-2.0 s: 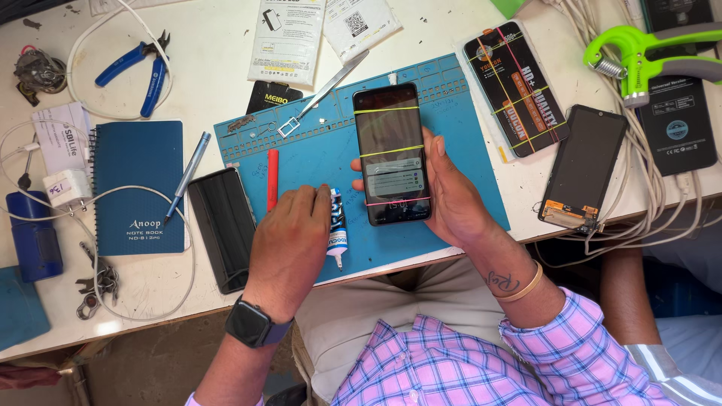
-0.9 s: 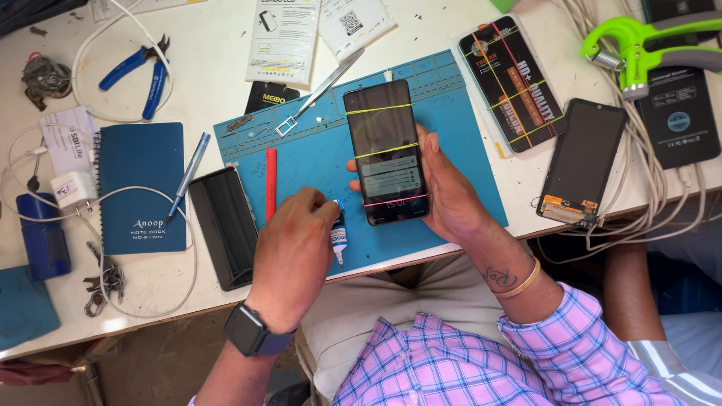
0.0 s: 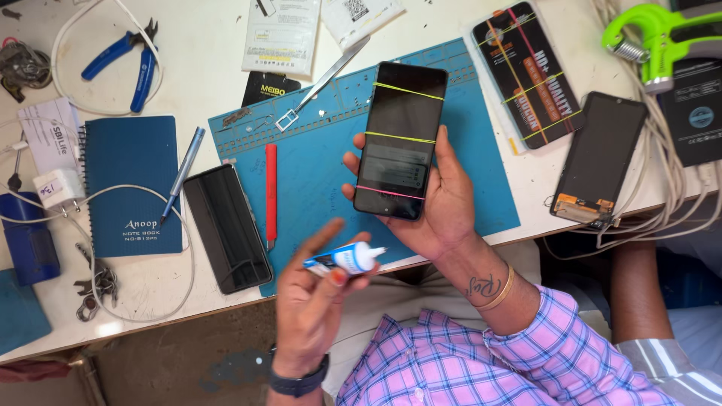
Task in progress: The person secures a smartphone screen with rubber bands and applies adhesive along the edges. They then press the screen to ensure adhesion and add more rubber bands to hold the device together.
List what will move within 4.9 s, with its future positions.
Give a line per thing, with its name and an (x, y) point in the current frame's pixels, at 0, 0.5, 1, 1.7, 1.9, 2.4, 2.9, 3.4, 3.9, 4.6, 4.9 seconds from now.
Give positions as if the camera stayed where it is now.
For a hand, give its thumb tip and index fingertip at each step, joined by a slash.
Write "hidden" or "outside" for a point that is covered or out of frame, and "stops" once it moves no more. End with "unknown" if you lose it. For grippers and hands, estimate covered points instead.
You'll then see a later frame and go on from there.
black smartphone wrapped with yellow and pink rubber bands: (400, 141) (394, 150) (393, 152) (394, 152) (394, 153) (393, 154) (392, 151) (392, 151) (392, 150) (382, 191) (359, 173)
blue and white glue tube: (342, 261) (395, 270) (397, 263) (388, 261) (384, 260) (386, 260) (365, 265) (357, 261) (343, 257) (299, 200) (291, 207)
left hand: (336, 270)/(340, 238) (380, 292)/(380, 243) (376, 289)/(384, 239) (367, 287)/(376, 236) (364, 285)/(371, 234) (366, 283)/(373, 236) (347, 290)/(348, 241) (340, 278)/(340, 236) (329, 274)/(324, 234) (294, 210)/(295, 178) (290, 218)/(289, 194)
right hand: (449, 131)/(379, 122) (455, 134)/(373, 121) (453, 136)/(371, 121) (452, 135)/(371, 123) (452, 136)/(372, 123) (451, 136)/(370, 123) (454, 134)/(367, 121) (452, 134)/(369, 121) (452, 130)/(368, 121) (475, 107)/(377, 157) (490, 99)/(371, 118)

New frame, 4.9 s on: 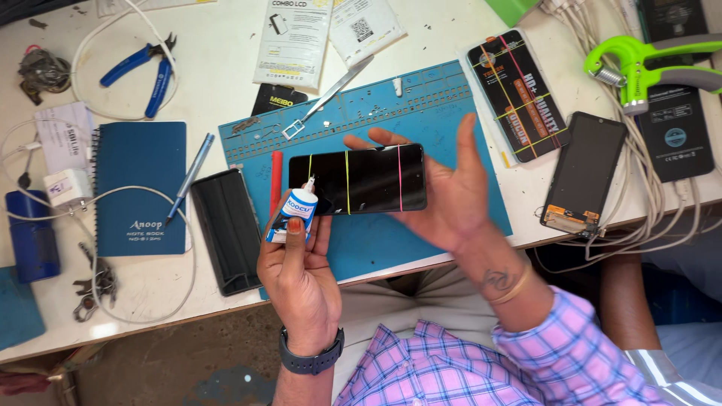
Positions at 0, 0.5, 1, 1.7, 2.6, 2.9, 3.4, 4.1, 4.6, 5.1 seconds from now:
blue and white glue tube: (293, 212) (395, 255) (407, 250) (405, 252) (390, 251) (395, 252) (385, 250) (375, 248) (350, 246) (342, 247)
left hand: (292, 223)/(291, 200) (376, 273)/(381, 229) (386, 267)/(399, 228) (382, 271)/(397, 229) (374, 272)/(382, 232) (376, 271)/(386, 231) (368, 273)/(375, 230) (357, 272)/(365, 228) (335, 266)/(338, 227) (329, 268)/(328, 229)
right hand: (481, 115)/(371, 130) (458, 133)/(386, 138) (460, 134)/(393, 146) stops

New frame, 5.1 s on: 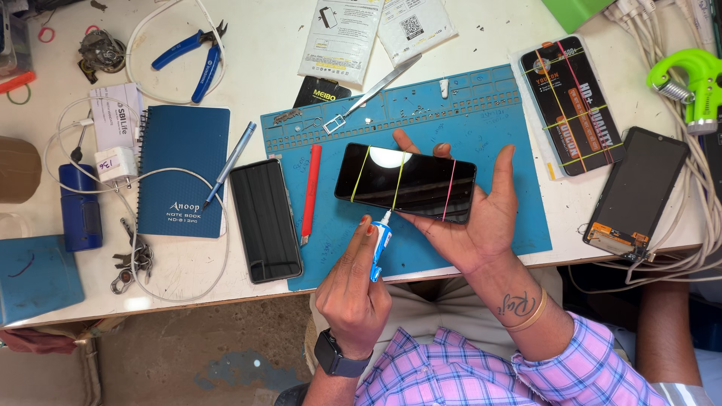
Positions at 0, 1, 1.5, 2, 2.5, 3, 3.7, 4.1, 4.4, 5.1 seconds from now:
black smartphone wrapped with yellow and pink rubber bands: (405, 183) (407, 182) (407, 183) (399, 191) (413, 168) (413, 170) (415, 170) (420, 167) stops
blue and white glue tube: (379, 245) (359, 234) (348, 233) (323, 197) (317, 212) (349, 219) (341, 219) (331, 217) (315, 199) (315, 199)
left hand: (362, 264)/(368, 224) (341, 257)/(345, 216) (332, 249)/(331, 217) (319, 204)/(322, 182) (320, 221)/(315, 194) (341, 233)/(332, 201) (332, 235)/(324, 203) (328, 227)/(320, 200) (335, 211)/(320, 176) (381, 230)/(394, 185)
right hand: (516, 143)/(445, 154) (518, 141)/(445, 151) (520, 142)/(445, 152) (532, 137)/(414, 134) (553, 150)/(449, 121) (538, 149)/(447, 120) (543, 149)/(450, 119) (548, 149)/(455, 119) (551, 148)/(461, 116) (547, 152)/(459, 120)

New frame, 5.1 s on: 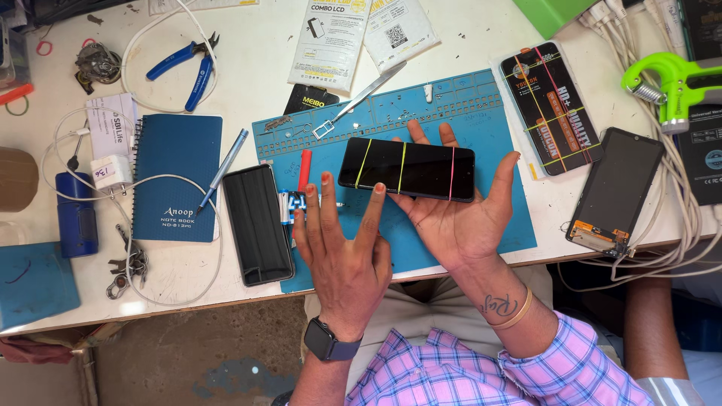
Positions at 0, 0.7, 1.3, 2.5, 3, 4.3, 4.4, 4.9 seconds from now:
black smartphone wrapped with yellow and pink rubber bands: (406, 169) (410, 168) (411, 168) (414, 164) (418, 162) (423, 162) (421, 163) (414, 163)
left hand: (370, 232)/(381, 188) (378, 231)/(390, 191) (423, 231)/(439, 194) (431, 227)/(462, 197) (461, 226)/(479, 191) (463, 177)/(489, 142) (459, 172)/(479, 128) (404, 313)/(397, 290)
right hand: (525, 153)/(442, 124) (530, 153)/(447, 126) (528, 152)/(447, 125) (530, 148)/(448, 122) (529, 147)/(452, 123) (523, 146)/(448, 117) (524, 145)/(446, 112) (523, 148)/(448, 111)

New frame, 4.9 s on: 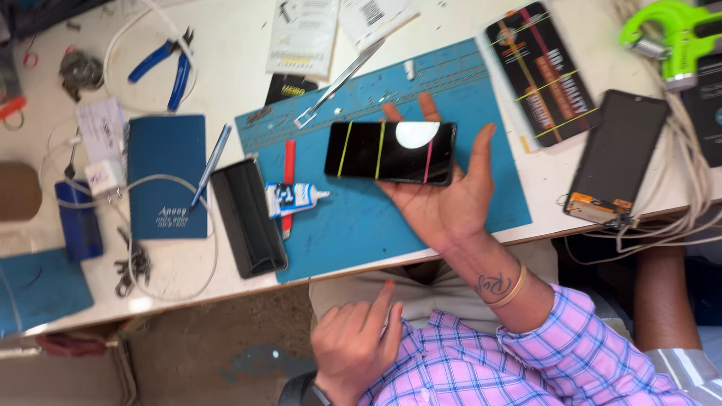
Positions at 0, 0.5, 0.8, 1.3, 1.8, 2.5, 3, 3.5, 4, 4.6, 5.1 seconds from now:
black smartphone wrapped with yellow and pink rubber bands: (390, 152) (389, 158) (384, 160) (394, 152) (392, 155) (410, 178) stops
blue and white glue tube: (294, 198) (294, 198) (298, 202) (290, 226) (300, 233) (358, 284) (390, 291) (393, 288) (394, 292) (384, 287) (369, 281)
left hand: (395, 305)/(386, 282) (352, 298)/(342, 304) (285, 199)/(265, 193) (278, 226)/(255, 192) (296, 233)/(289, 208) (355, 284)/(349, 258) (389, 289)/(389, 263) (390, 285)/(390, 260) (392, 288)/(392, 262) (381, 288)/(381, 261) (361, 284)/(364, 256)
right hand: (499, 125)/(421, 94) (497, 127)/(418, 100) (497, 130)/(411, 104) (483, 123)/(408, 105) (477, 128)/(406, 109) (484, 121)/(413, 85) (479, 119)/(411, 88) (480, 120)/(411, 90) (480, 120)/(412, 93) stops

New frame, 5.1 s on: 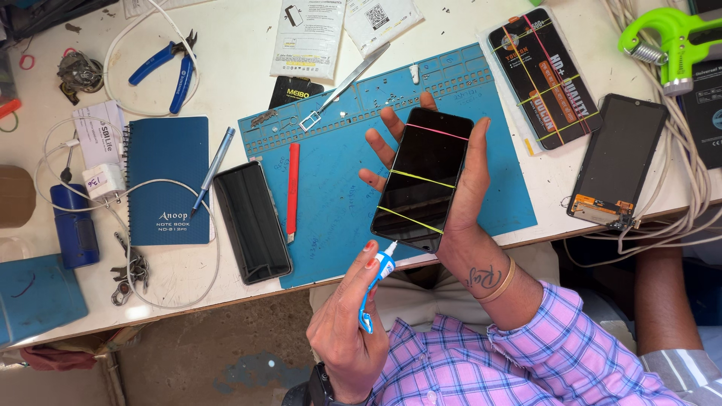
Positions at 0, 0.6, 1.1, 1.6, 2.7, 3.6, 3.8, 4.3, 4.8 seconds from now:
blue and white glue tube: (373, 283) (354, 276) (351, 275) (351, 278) (314, 237) (320, 220) stops
left hand: (366, 286)/(371, 258) (350, 278)/(352, 251) (346, 275)/(345, 251) (343, 279)/(347, 251) (306, 228)/(311, 214) (389, 270)/(412, 238) (397, 273)/(427, 244) (395, 272)/(437, 244) (399, 263)/(448, 237)
right hand: (492, 121)/(421, 94) (493, 121)/(421, 95) (493, 121)/(421, 95) (492, 121)/(420, 96) (496, 123)/(426, 97) (498, 120)/(430, 92) (498, 121)/(431, 92) (502, 121)/(435, 87) (501, 121)/(436, 88)

